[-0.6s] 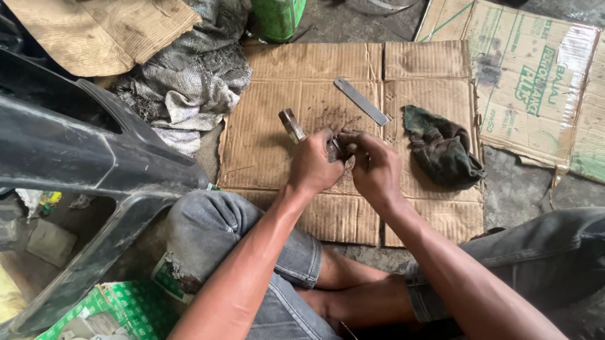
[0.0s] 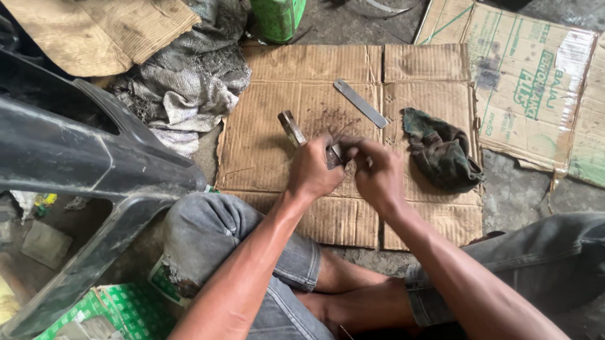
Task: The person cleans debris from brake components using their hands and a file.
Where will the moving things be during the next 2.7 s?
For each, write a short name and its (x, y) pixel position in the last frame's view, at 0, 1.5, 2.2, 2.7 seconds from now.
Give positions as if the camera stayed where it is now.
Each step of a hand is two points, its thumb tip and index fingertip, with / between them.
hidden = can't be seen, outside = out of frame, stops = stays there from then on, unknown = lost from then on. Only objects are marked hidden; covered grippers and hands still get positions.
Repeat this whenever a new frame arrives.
small flat metal scraper: (337, 150) (340, 145) (340, 134) (337, 138)
left hand: (341, 161)/(333, 156) (351, 152)/(338, 140) (345, 145)/(334, 135) (337, 149)/(326, 145)

